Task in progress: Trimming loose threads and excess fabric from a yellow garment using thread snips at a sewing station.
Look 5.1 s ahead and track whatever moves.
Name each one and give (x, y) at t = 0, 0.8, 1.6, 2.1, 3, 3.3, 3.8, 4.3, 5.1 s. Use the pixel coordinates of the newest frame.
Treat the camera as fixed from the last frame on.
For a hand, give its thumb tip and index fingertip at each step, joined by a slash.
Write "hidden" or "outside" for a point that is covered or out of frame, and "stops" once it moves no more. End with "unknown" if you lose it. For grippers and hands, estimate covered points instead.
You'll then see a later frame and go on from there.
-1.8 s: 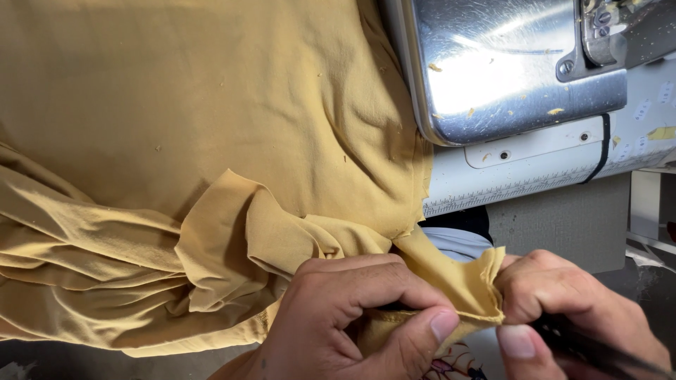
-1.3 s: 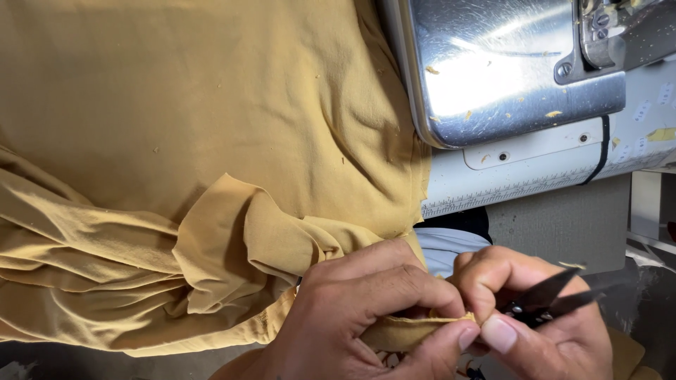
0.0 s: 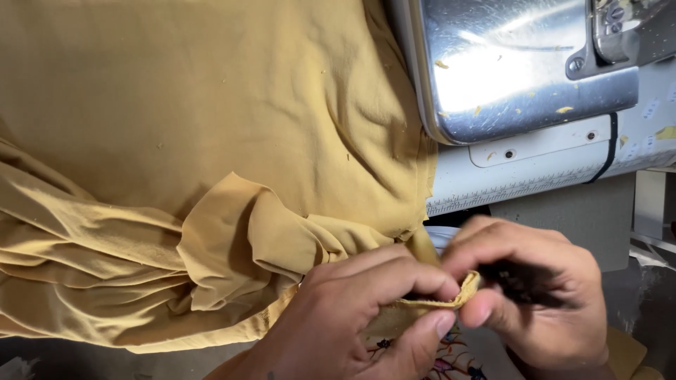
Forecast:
yellow garment: (256, 247) (243, 239) (245, 236) (243, 236) (248, 241) (246, 241) (244, 241) (239, 243) (246, 239)
black thread snips: (523, 285) (566, 277) (529, 266) (544, 271) (551, 331) (544, 324) (512, 316) (513, 309) (547, 314)
left hand: (449, 317)/(454, 297) (373, 298)/(376, 323) (406, 314)/(410, 323) (415, 326)/(437, 323) (442, 327)/(435, 331) (428, 300)/(427, 321) (414, 293)/(430, 288) (389, 304)/(408, 307) (462, 339)/(450, 306)
right hand: (466, 314)/(445, 278) (523, 299)/(520, 299) (472, 275)/(467, 318) (491, 277)/(478, 312) (466, 328)/(454, 315) (457, 316)/(449, 314) (426, 316)/(429, 299) (429, 317)/(433, 306) (471, 329)/(456, 329)

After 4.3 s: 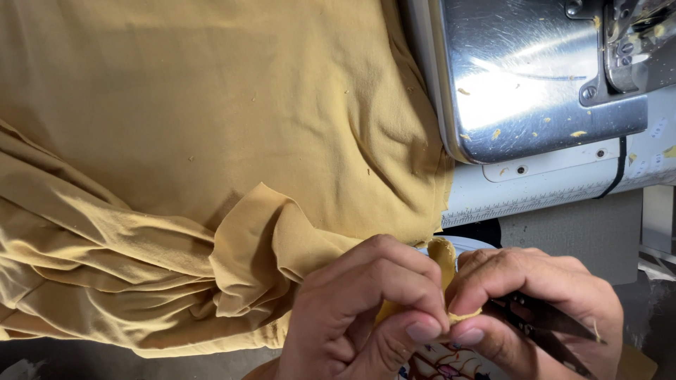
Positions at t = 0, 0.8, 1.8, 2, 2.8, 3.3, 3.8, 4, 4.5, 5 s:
black thread snips: (539, 324) (574, 330) (492, 333) (488, 325) (561, 296) (529, 316) (531, 305) (548, 314) (476, 269) (498, 251)
left hand: (429, 318)/(440, 320) (495, 351)/(480, 320) (450, 315)/(451, 306) (442, 302)/(444, 302) (441, 308)/(439, 319) (448, 322)/(444, 338) (444, 332)/(449, 350) (442, 345)/(421, 367) (378, 345)/(406, 323) (242, 284)/(265, 271)
right hand: (457, 330)/(459, 319) (501, 342)/(483, 342) (481, 340)/(463, 335) (473, 333)/(458, 333) (540, 332)/(511, 281) (483, 336)/(486, 339) (491, 336)/(491, 337) (519, 348)/(517, 348) (429, 299)/(403, 276) (439, 276)/(422, 213)

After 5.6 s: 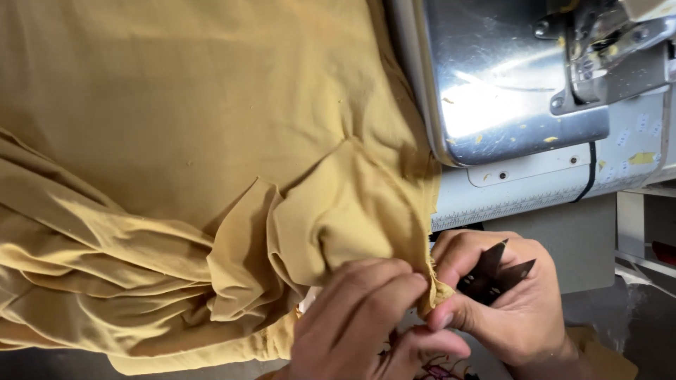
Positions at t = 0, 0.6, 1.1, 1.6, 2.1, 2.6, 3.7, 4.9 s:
black thread snips: (488, 280) (493, 298) (490, 289) (517, 293) (504, 269) (517, 300) (594, 293) (562, 303)
left hand: (474, 342)/(421, 287) (422, 311)/(416, 297) (414, 290)/(408, 299) (366, 341)/(348, 377) (373, 283)/(384, 286) (391, 294)/(406, 314) (427, 306)/(410, 304) (475, 355)/(461, 358)
right hand: (424, 308)/(441, 305) (430, 309)/(424, 309) (449, 297)/(436, 303) (452, 277)/(451, 280) (469, 275)/(455, 283) (452, 316)/(447, 308) (544, 339)/(547, 234) (507, 331)/(495, 349)

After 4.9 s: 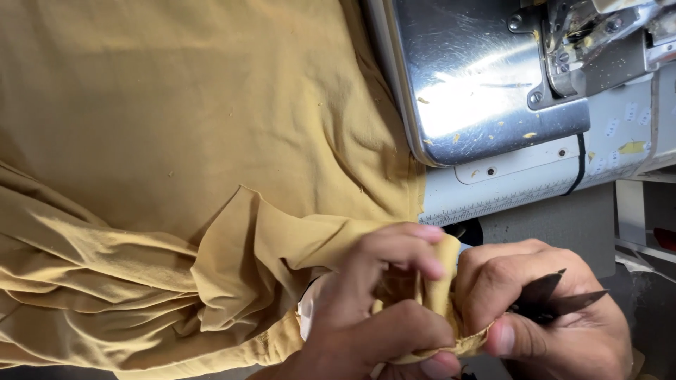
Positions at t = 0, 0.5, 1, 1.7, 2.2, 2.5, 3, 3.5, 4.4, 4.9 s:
yellow garment: (260, 264) (268, 252) (264, 256) (271, 257) (262, 261) (266, 251) (269, 248) (268, 259) (274, 260) (280, 257)
black thread snips: (546, 301) hidden hidden (627, 278) (537, 350) (609, 261) (587, 250) (556, 280) (539, 294) (515, 359)
left hand: (458, 358)/(447, 359) (454, 323)/(441, 326) (467, 319)/(463, 335) (430, 305)/(421, 331) (464, 324)/(439, 318) (330, 317)/(329, 306) (304, 267)/(308, 266) (419, 273)/(428, 287) (451, 332)/(448, 324) (449, 291)/(450, 292)
right hand: (489, 333)/(482, 348) (544, 371)/(504, 375) (457, 349)/outside (664, 227)/(623, 238) (450, 366)/(459, 342) (546, 258)/(536, 250) (529, 238)/(524, 241) (463, 327)/(505, 217) (484, 318)/(477, 331) (476, 351)/(431, 345)

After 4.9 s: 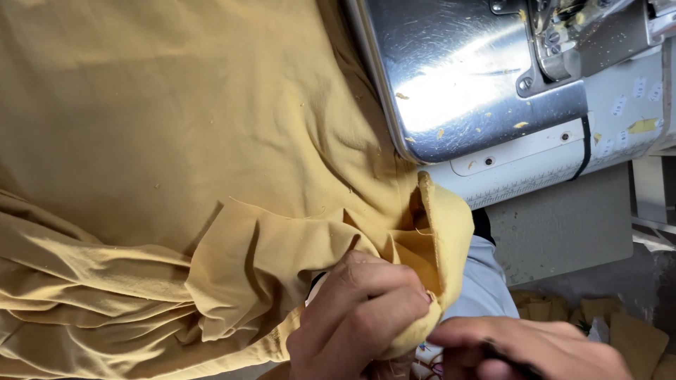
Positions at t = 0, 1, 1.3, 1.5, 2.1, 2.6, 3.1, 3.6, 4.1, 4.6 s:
yellow garment: (254, 274) (256, 278) (253, 281) (255, 284) (253, 294) (256, 288) (249, 287) (252, 281) (251, 289) (252, 289)
black thread snips: (514, 362) (538, 343) (547, 337) (516, 329) (519, 367) (530, 290) (526, 365) (482, 348) (489, 345) (527, 324)
left hand: (427, 304)/(433, 303) (453, 304)/(442, 329) (434, 323)/(434, 341) (437, 332)/(434, 355) (403, 332)/(417, 327) (369, 322)/(380, 312) (399, 320)/(399, 314) (423, 335)/(422, 329) (450, 346)/(440, 335) (406, 360)/(428, 355)
right hand: (473, 356)/(430, 348) (546, 309)/(518, 325) outside/(479, 289) (460, 370)/(447, 320) (438, 339)/(453, 336) (458, 303)/(463, 301) (526, 367)/(487, 321) (454, 341)/(439, 335) (493, 338)/(473, 339) (462, 352)/(459, 321)

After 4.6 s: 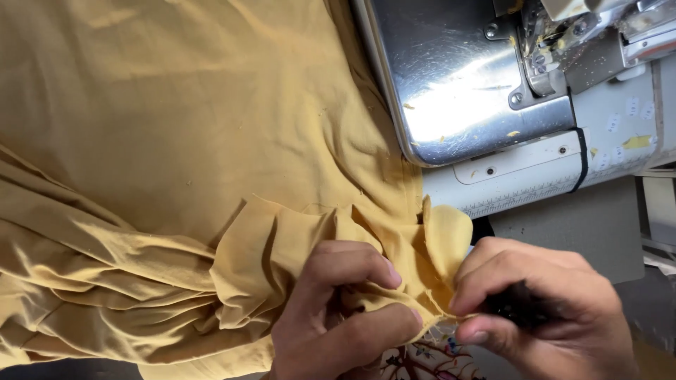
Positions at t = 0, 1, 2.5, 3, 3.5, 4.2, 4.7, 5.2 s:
yellow garment: (275, 264) (275, 269) (280, 293) (315, 292) (361, 304) (312, 245) (277, 261) (329, 269)
black thread snips: (520, 306) (591, 296) (506, 316) (535, 333) outside (515, 302) outside hidden
left hand: (409, 319)/(428, 324) (450, 325)/(448, 334) outside/(408, 365) (320, 318)/(369, 272) (377, 355)/(401, 326) (292, 290)/(303, 254) (395, 227)/(379, 213) (505, 276)/(510, 249)
right hand: (460, 329)/(459, 306) (532, 310)/(517, 313) (460, 301)/(453, 303) (518, 341)/(457, 312) outside/(460, 317) (494, 279)/(465, 262) outside unknown

